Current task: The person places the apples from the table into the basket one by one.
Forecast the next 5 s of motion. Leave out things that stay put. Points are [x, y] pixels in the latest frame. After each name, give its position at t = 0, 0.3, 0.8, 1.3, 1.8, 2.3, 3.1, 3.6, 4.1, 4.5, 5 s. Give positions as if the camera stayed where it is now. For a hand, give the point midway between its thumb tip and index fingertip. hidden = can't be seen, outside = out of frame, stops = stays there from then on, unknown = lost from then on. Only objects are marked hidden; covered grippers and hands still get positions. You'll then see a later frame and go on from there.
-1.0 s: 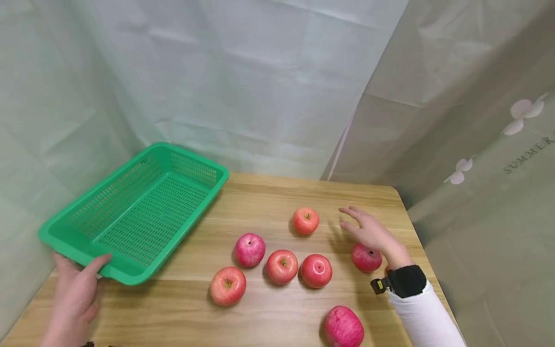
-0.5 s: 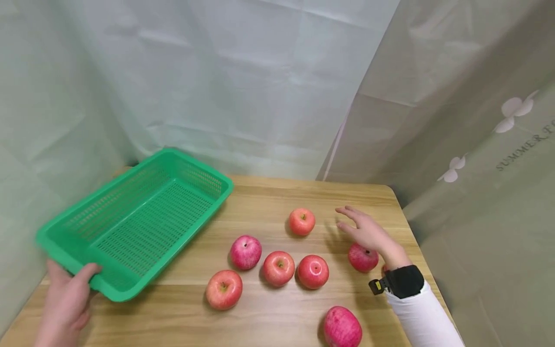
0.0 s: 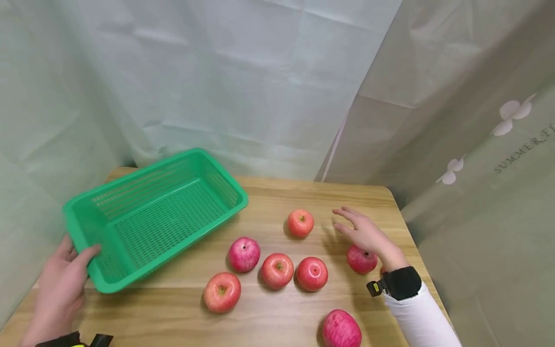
green plastic basket: [157, 219] [173, 215] [192, 206] [201, 200] [210, 196] stops
red apple: hidden hidden hidden [392, 271] [392, 271] [392, 271] [392, 271] [392, 271] [392, 271] [388, 259] [384, 264]
left hand: [85, 232] [92, 220] [115, 202] [124, 187] [137, 181] stops

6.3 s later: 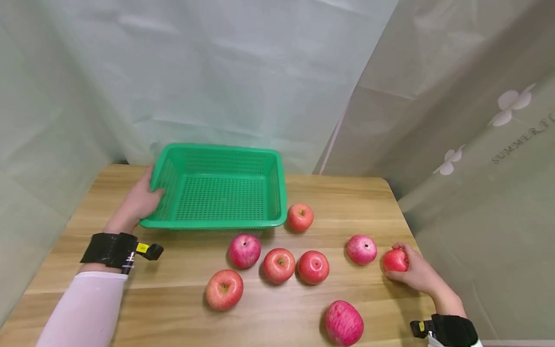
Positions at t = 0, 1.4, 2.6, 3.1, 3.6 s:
red apple: [396, 262] [400, 257] [350, 205] [323, 184] hidden
right hand: [381, 263] [385, 256] [335, 206] [307, 187] unknown

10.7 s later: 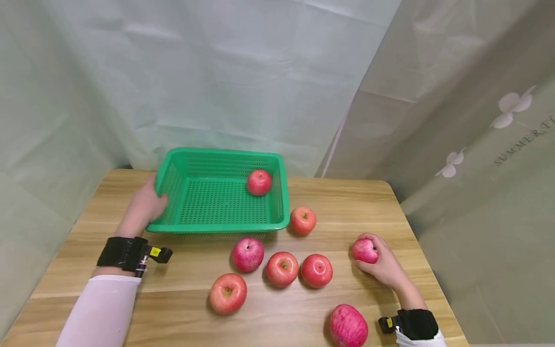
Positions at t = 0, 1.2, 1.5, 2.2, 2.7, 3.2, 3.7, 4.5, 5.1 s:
pink-purple apple: [366, 252] [364, 250] [365, 250] [366, 251] [369, 246] [362, 237] [358, 236] [336, 216] [313, 206]
right hand: [349, 251] [348, 249] [349, 249] [351, 250] [354, 245] [351, 237] [347, 237] [325, 216] [298, 208]

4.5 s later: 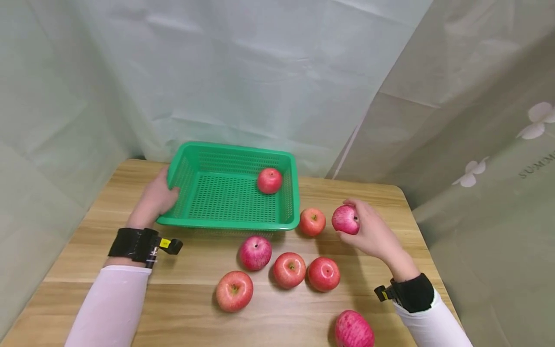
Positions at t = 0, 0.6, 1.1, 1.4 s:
pink-purple apple: [346, 220] [323, 209] [289, 195] hidden
right hand: [334, 219] [307, 209] [273, 196] unknown

